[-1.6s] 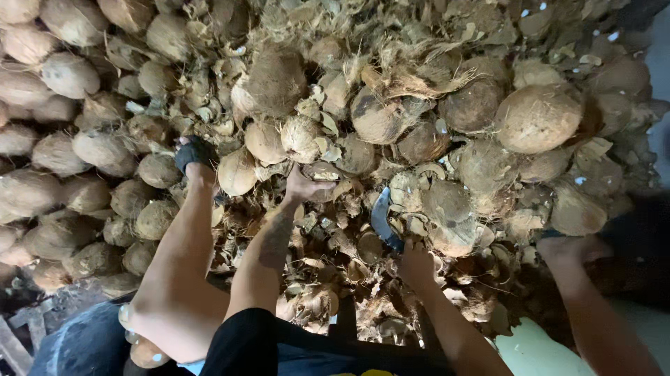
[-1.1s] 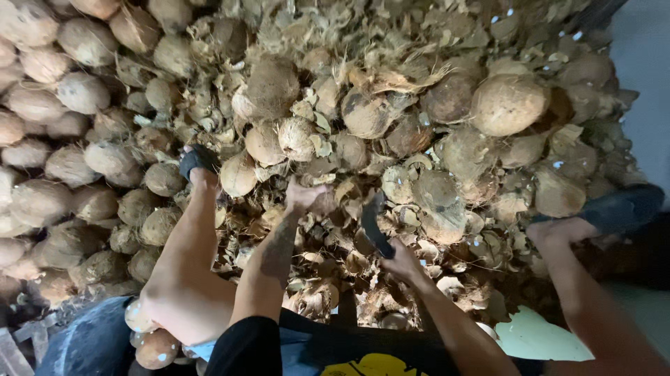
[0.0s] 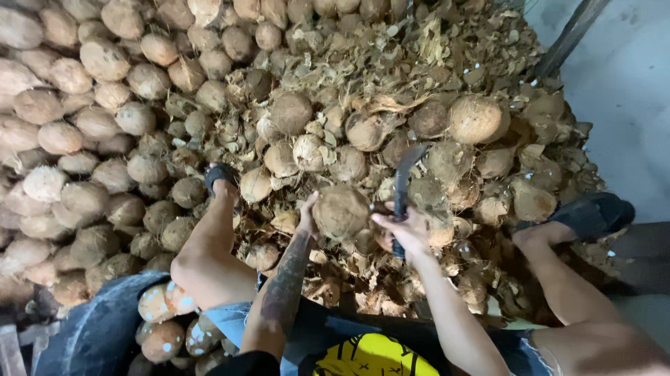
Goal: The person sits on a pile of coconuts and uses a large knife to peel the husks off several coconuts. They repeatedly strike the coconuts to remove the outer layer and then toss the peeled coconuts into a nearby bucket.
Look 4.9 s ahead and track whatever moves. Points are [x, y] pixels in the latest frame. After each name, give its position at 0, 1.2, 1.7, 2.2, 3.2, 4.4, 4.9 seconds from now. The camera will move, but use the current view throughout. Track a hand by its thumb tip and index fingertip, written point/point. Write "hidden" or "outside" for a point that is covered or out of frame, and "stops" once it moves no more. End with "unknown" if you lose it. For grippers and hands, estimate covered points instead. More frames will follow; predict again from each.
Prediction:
large curved knife: [401, 193] [377, 261] [378, 254] [378, 261] [395, 274] [391, 243] [388, 254]
brown coconut: [341, 212] [342, 227] [335, 222] [339, 229] [334, 225] [330, 219] [336, 219]
left hand: [317, 189]/[334, 190] [323, 214]/[330, 210] [318, 211]/[336, 209] [322, 217]/[329, 215] [315, 211]/[325, 203] [303, 206]/[326, 205] [304, 210]/[314, 203]
right hand: [374, 223]/[387, 215] [378, 294]/[384, 300] [380, 290]/[386, 298] [378, 295]/[387, 302] [392, 285]/[396, 290] [390, 279]/[392, 274] [389, 292]/[391, 296]

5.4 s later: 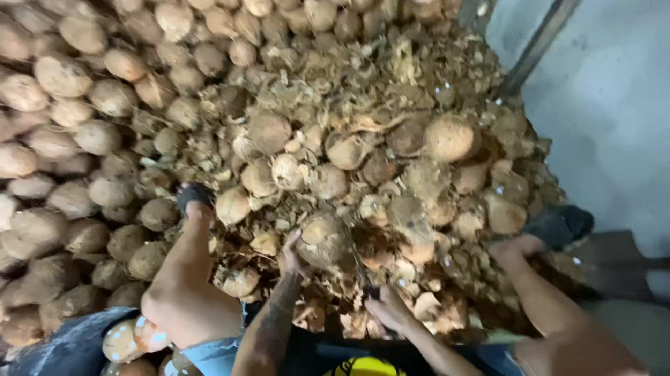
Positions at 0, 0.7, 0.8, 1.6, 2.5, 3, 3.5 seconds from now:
large curved knife: [362, 274] [400, 262] [464, 318] [520, 345] [388, 261] [385, 277] [388, 293]
brown coconut: [323, 239] [327, 240] [328, 240] [325, 240] [314, 226] [318, 238] [316, 247]
left hand: [299, 235]/[314, 227] [313, 229]/[328, 229] [312, 228]/[327, 229] [303, 235]/[322, 231] [284, 224]/[302, 214] [294, 226]/[316, 219] [293, 227]/[315, 226]
right hand: [370, 310]/[374, 306] [372, 329]/[380, 340] [372, 324]/[381, 334] [404, 309]/[402, 315] [382, 285]/[377, 279] [385, 307]/[385, 311] [380, 307]/[383, 313]

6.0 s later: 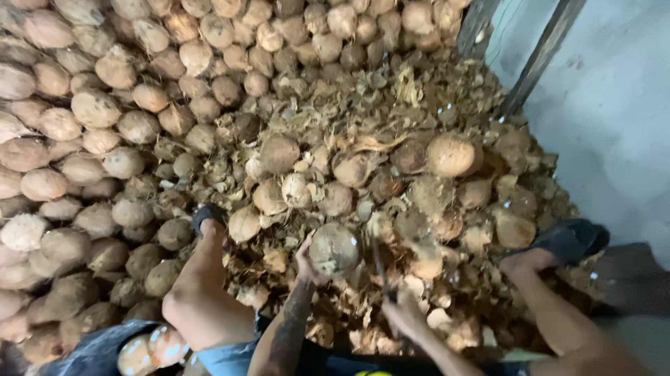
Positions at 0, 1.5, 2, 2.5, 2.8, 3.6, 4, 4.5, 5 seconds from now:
large curved knife: [381, 272] [508, 327] [468, 249] [418, 255] [400, 297] [405, 265] [384, 275] [397, 304] [366, 284]
right hand: [386, 310]/[382, 281] [410, 310]/[406, 296] [405, 285]/[404, 292] [401, 283]/[400, 290] [393, 315]/[396, 322] [393, 292]/[391, 301] [390, 316]/[389, 308] [389, 325]/[387, 319] [377, 323]/[379, 305]

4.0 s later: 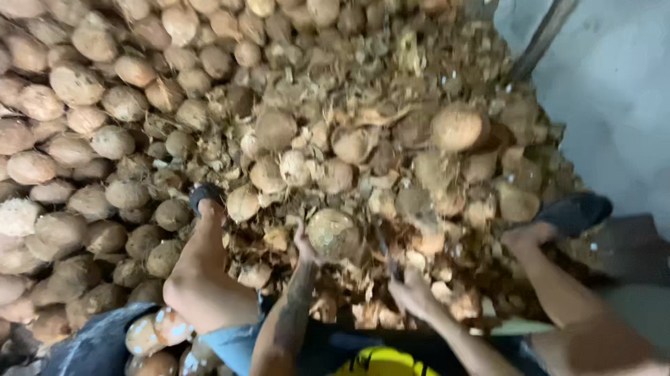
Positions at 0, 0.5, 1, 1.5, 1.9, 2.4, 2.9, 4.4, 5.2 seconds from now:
large curved knife: [387, 256] [399, 284] [369, 265] [491, 336] [374, 269] [403, 242] [366, 266] [377, 249] [394, 249]
left hand: [303, 224]/[329, 220] [310, 225]/[329, 217] [311, 227]/[328, 222] [315, 232]/[329, 225] [320, 221]/[340, 218] [296, 219]/[324, 210] [315, 227]/[331, 219] [328, 214]/[330, 211] [313, 224]/[327, 221]
right hand: [393, 296]/[392, 288] [392, 305]/[390, 298] [380, 303]/[382, 285] [414, 309]/[398, 288] [377, 306]/[383, 307] [394, 278]/[396, 288] [372, 301]/[377, 297] [385, 298]/[388, 297] [392, 290]/[400, 297]

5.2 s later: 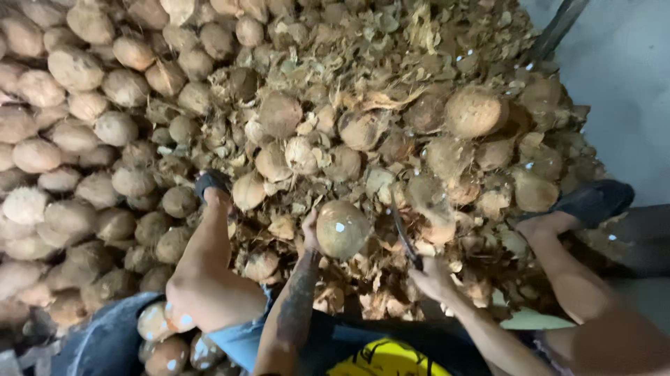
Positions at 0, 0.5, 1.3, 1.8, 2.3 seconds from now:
large curved knife: [403, 235] [394, 243] [377, 242] [378, 226] [382, 227]
brown coconut: [342, 230] [338, 230] [337, 233] [331, 212] [327, 220]
left hand: [320, 210]/[334, 206] [317, 205]/[333, 204] [333, 208]/[328, 217] [306, 199]/[330, 204] [313, 207]/[328, 204]
right hand: [401, 277]/[409, 283] [392, 279]/[401, 291] [387, 280]/[394, 278] [386, 272]/[397, 273] [386, 260]/[392, 267]

